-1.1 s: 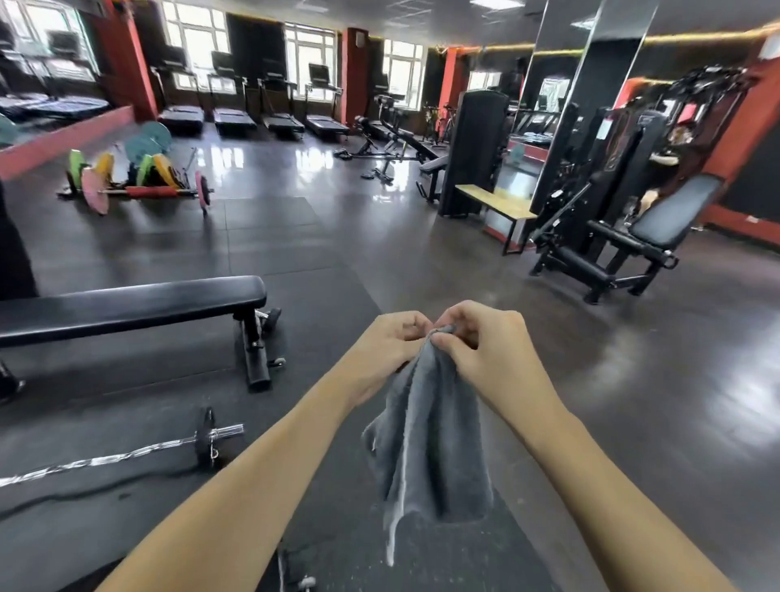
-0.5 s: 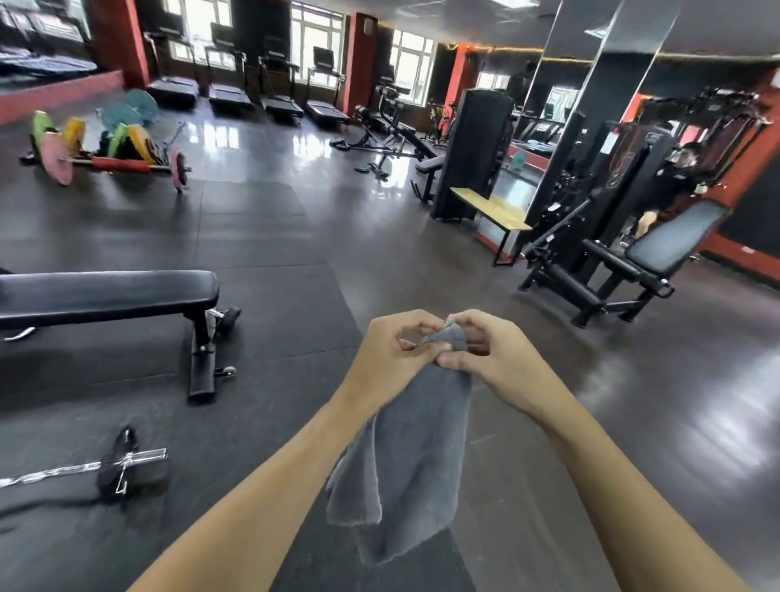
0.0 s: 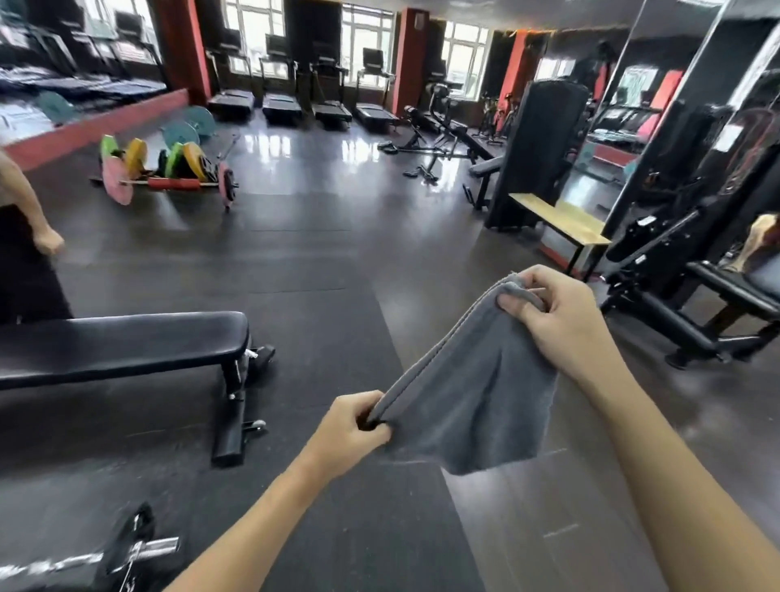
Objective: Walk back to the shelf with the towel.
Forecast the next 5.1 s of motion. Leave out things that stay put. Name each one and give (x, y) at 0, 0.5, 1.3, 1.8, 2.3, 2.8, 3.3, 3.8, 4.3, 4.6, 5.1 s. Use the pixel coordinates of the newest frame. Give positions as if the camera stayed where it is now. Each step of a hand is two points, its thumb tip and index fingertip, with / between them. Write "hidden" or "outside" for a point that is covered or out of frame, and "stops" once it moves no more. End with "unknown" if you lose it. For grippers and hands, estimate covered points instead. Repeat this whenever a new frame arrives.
gray towel: (478, 388) (443, 208) (355, 107) (330, 110) (291, 97) (238, 77) (181, 74) (99, 62) outside outside outside
left hand: (382, 432)/(383, 432) (391, 184)/(394, 183) (323, 90)/(321, 98) (299, 85)/(304, 88) (269, 62)/(272, 61) (206, 53)/(211, 56) (149, 54)/(153, 57) (62, 42)/(63, 50) outside outside outside
right hand: (496, 296)/(503, 301) (496, 168)/(493, 182) (389, 102)/(389, 108) (354, 96)/(353, 99) (314, 85)/(312, 86) (255, 61)/(253, 64) (197, 62)/(195, 62) (110, 46)/(109, 47) (10, 24)/(12, 32) outside outside

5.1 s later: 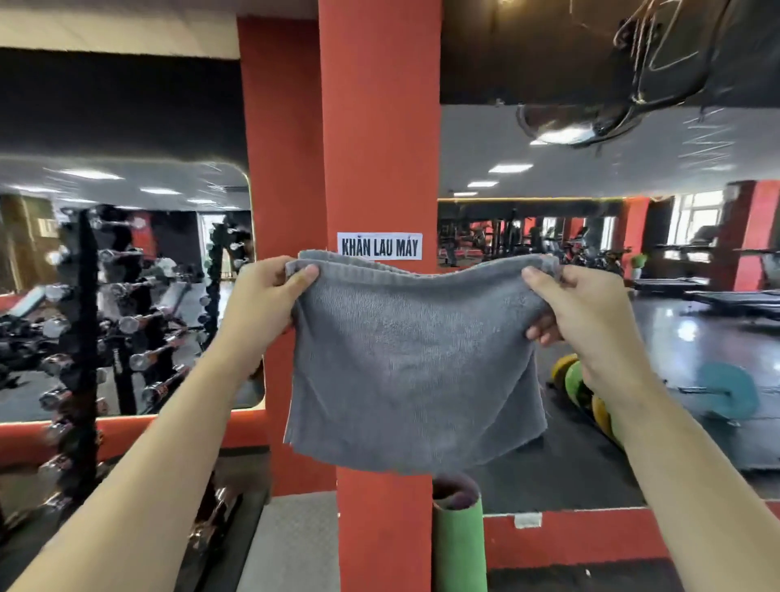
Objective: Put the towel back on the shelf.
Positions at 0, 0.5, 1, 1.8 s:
gray towel: (417, 364) (386, 226) (388, 275) (389, 285)
left hand: (312, 265)/(311, 291) (328, 184)/(330, 194) (342, 262)/(339, 270) (363, 269)/(363, 278)
right hand: (528, 269)/(524, 288) (440, 183)/(439, 192) (439, 260)/(442, 268) (409, 270)/(411, 280)

